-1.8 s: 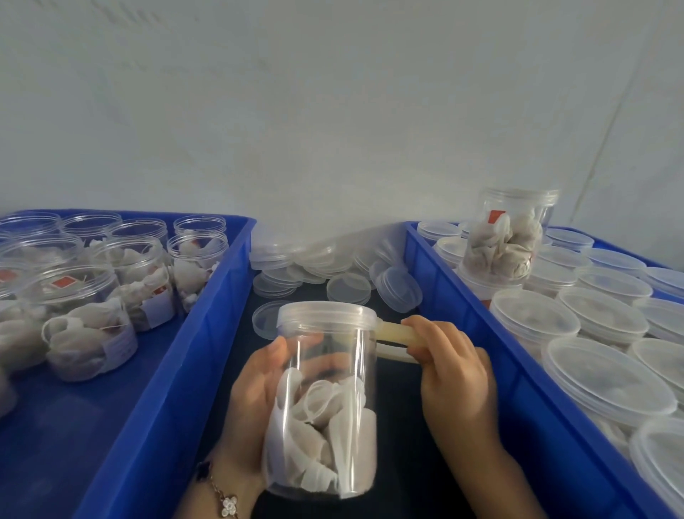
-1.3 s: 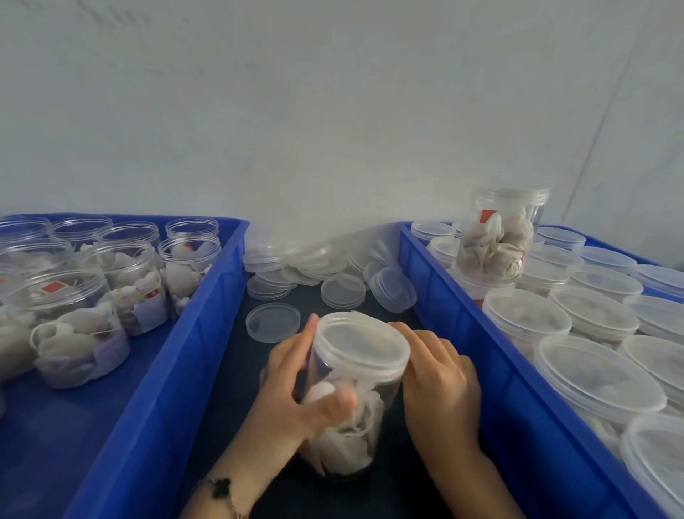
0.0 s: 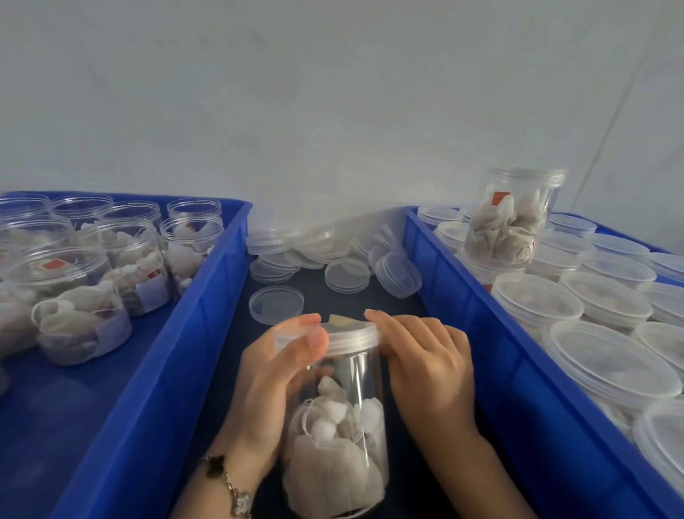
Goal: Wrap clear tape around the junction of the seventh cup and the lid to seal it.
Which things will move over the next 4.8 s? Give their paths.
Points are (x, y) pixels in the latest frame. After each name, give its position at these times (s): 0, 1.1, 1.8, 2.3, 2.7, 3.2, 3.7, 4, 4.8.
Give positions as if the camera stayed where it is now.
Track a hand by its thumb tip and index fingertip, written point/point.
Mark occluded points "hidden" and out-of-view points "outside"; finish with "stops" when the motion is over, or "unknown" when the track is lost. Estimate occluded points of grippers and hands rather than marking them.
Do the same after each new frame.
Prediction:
clear lidded cup of white sachets: (333, 419) (320, 395) (302, 391) (317, 404) (302, 399) (304, 391) (316, 382) (313, 380) (275, 369)
roll of yellowish clear tape: (358, 326) (377, 345) (370, 344) (393, 335) (393, 341) (393, 341) (384, 329) (370, 319) (361, 337)
left hand: (330, 349)/(324, 316) (339, 322)/(291, 295) (353, 336)/(272, 300) (348, 354)/(305, 306) (330, 343)/(286, 303) (347, 358)/(289, 306) (373, 367)/(308, 328) (372, 364)/(302, 327) (326, 347)/(257, 312)
right hand: (384, 336)/(374, 315) (363, 357)/(374, 334) (347, 356)/(357, 314) (376, 346)/(395, 290) (376, 350)/(397, 283) (377, 345)/(382, 295) (365, 325)/(365, 312) (358, 314)/(355, 315) (333, 346)/(327, 293)

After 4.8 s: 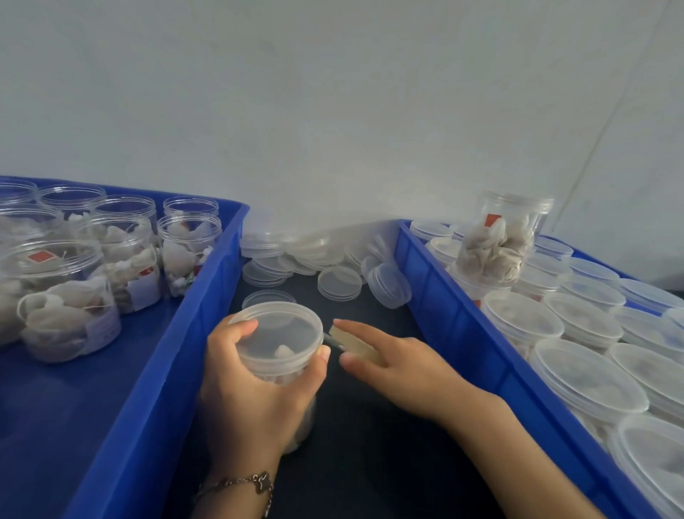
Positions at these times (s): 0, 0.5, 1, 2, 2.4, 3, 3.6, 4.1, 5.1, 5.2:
clear lidded cup of white sachets: (278, 375) (275, 374) (279, 373) (291, 368) (292, 368) (305, 376) (328, 403) (329, 413) (315, 397) (312, 393)
roll of yellowish clear tape: (360, 346) (377, 339) (401, 318) (368, 280) (369, 281) (359, 322) (359, 334) stops
left hand: (330, 355)/(260, 317) (320, 362)/(259, 314) (326, 353)/(260, 314) (345, 353)/(275, 320) (347, 354)/(276, 321) (361, 373)/(288, 327) (338, 340)/(296, 320) (351, 364)/(314, 325) (351, 345)/(293, 318) (341, 354)/(290, 315)
right hand: (333, 353)/(329, 302) (342, 346)/(337, 342) (352, 327)/(359, 322) (333, 294)/(331, 287) (335, 293)/(325, 281) (319, 330)/(326, 300) (366, 331)/(346, 321) (371, 339)/(366, 340) (355, 352)/(348, 335) (344, 360)/(336, 331)

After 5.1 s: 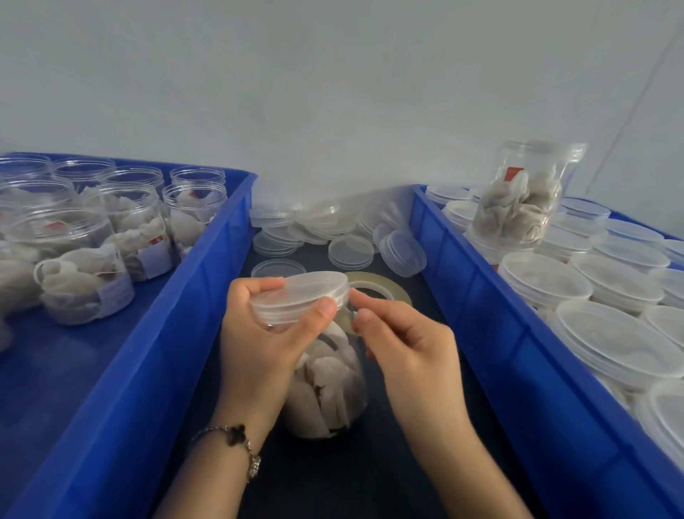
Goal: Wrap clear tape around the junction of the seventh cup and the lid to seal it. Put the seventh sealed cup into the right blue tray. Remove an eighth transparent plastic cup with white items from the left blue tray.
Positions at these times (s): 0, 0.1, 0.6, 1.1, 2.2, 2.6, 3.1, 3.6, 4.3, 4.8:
clear lidded cup of white sachets: (315, 357) (311, 353) (313, 354) (325, 363) (575, 212) (571, 234) (564, 243) stops
clear cup of white sachets: (76, 268) (76, 268) (76, 268) (76, 268) (76, 268) (76, 268) (70, 255) (82, 251) (87, 230) (319, 246)
left hand: (348, 302)/(290, 277) (336, 310)/(286, 274) (345, 318)/(293, 281) (355, 319)/(299, 282) (676, 167)/(595, 122) (656, 190)/(571, 172) (119, 237)/(26, 184) (94, 243)/(65, 209) (22, 192)/(7, 167) (308, 210)/(308, 196)
right hand: (354, 310)/(345, 292) (342, 318)/(333, 289) (357, 312)/(350, 317) (365, 305)/(373, 304) (605, 194)/(654, 151) (583, 192)/outside (227, 275)/(229, 175) (91, 323)/(50, 220) (48, 289)/(127, 172) (278, 278)/(339, 224)

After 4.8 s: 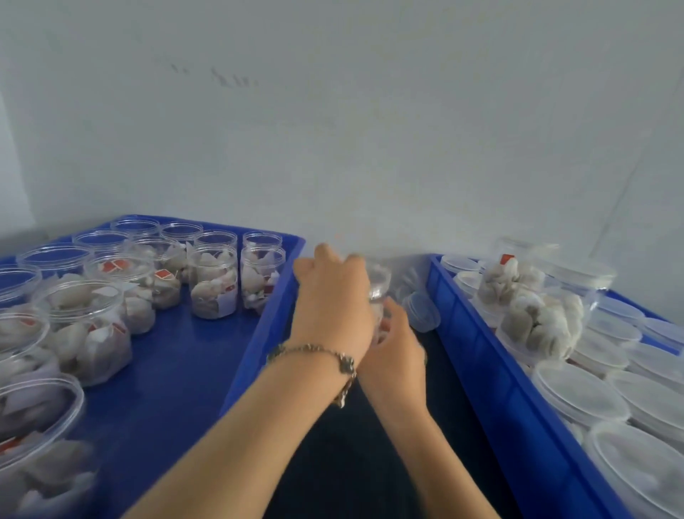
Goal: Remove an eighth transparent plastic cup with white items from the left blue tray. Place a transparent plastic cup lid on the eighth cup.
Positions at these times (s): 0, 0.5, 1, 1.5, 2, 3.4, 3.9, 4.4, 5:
clear cup of white sachets: (361, 305) (349, 350) (334, 349) (328, 343) (328, 344) hidden hidden (345, 356) (333, 349)
round transparent plastic lid: (318, 323) (318, 323) (318, 323) (358, 298) (340, 316) (329, 325) (349, 342) (346, 333) (335, 320)
left hand: (363, 285)/(362, 275) (379, 363)/(330, 305) (368, 379)/(301, 326) (363, 368)/(295, 320) (363, 366)/(293, 319) unknown
right hand: (345, 327)/(377, 292) (358, 385)/(361, 362) (346, 350)/(333, 334) (367, 300)/(362, 300) (329, 293)/(320, 289) (285, 322)/(312, 310) (320, 359)/(309, 332) (361, 300)/(357, 287) (397, 362)/(402, 374)

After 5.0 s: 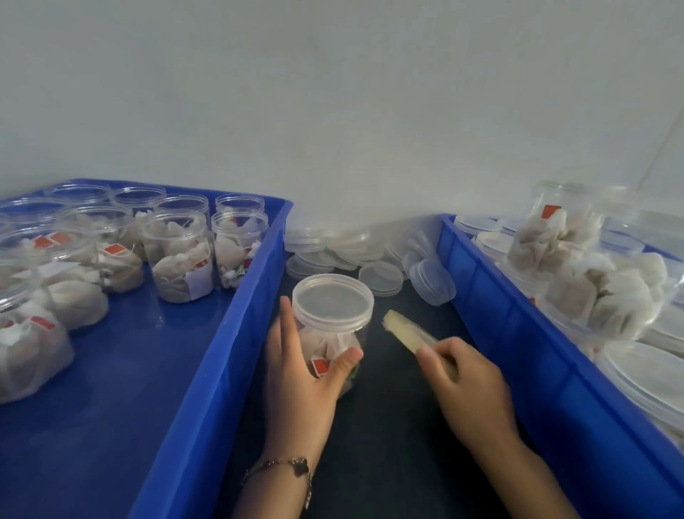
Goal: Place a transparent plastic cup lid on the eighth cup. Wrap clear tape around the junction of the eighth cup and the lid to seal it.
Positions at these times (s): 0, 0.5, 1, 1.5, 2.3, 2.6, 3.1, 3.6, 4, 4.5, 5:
roll of yellowish clear tape: (420, 342) (445, 358) (435, 365) (437, 365) (439, 367) (442, 368) (438, 373) (430, 359) (428, 360) (437, 318) (429, 316)
left hand: (365, 349)/(278, 287) (421, 363)/(393, 320) (414, 359)/(406, 356) (344, 332)/(358, 341) (415, 372)/(401, 357) (386, 363)/(392, 360) (363, 348)/(376, 356) (347, 363)/(346, 360) (340, 343)/(336, 365) (315, 324)/(300, 337) (307, 310)/(297, 329)
right hand: (415, 349)/(419, 362) (502, 330)/(455, 365) (489, 335)/(460, 376) (497, 336)/(459, 369) (490, 334)/(466, 376) (491, 333)/(467, 375) (487, 338)/(466, 376) (431, 344)/(441, 371) (427, 368)/(424, 381) (404, 336)/(416, 330) (396, 336)/(410, 323)

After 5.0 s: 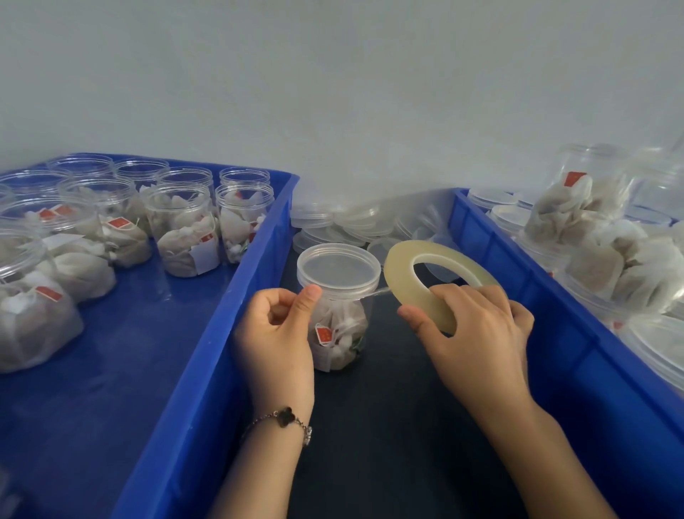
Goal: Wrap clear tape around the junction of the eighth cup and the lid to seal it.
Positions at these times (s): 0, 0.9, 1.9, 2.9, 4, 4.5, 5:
roll of yellowish clear tape: (442, 285) (442, 286) (440, 304) (417, 292) (411, 289) (411, 297) (411, 305)
clear cup of white sachets: (337, 308) (339, 294) (386, 343) (388, 379) hidden hidden (430, 398)
round transparent plastic lid: (338, 269) (340, 257) (392, 271) (395, 312) hidden hidden (460, 350)
left hand: (314, 282)/(303, 300) (380, 314)/(309, 268) (408, 342)/(362, 275) (449, 338)/(393, 303) unknown
right hand: (407, 307)/(421, 297) (400, 309)/(416, 302) (437, 305)/(429, 307) (399, 316)/(431, 300) (445, 318)/(439, 319) unknown

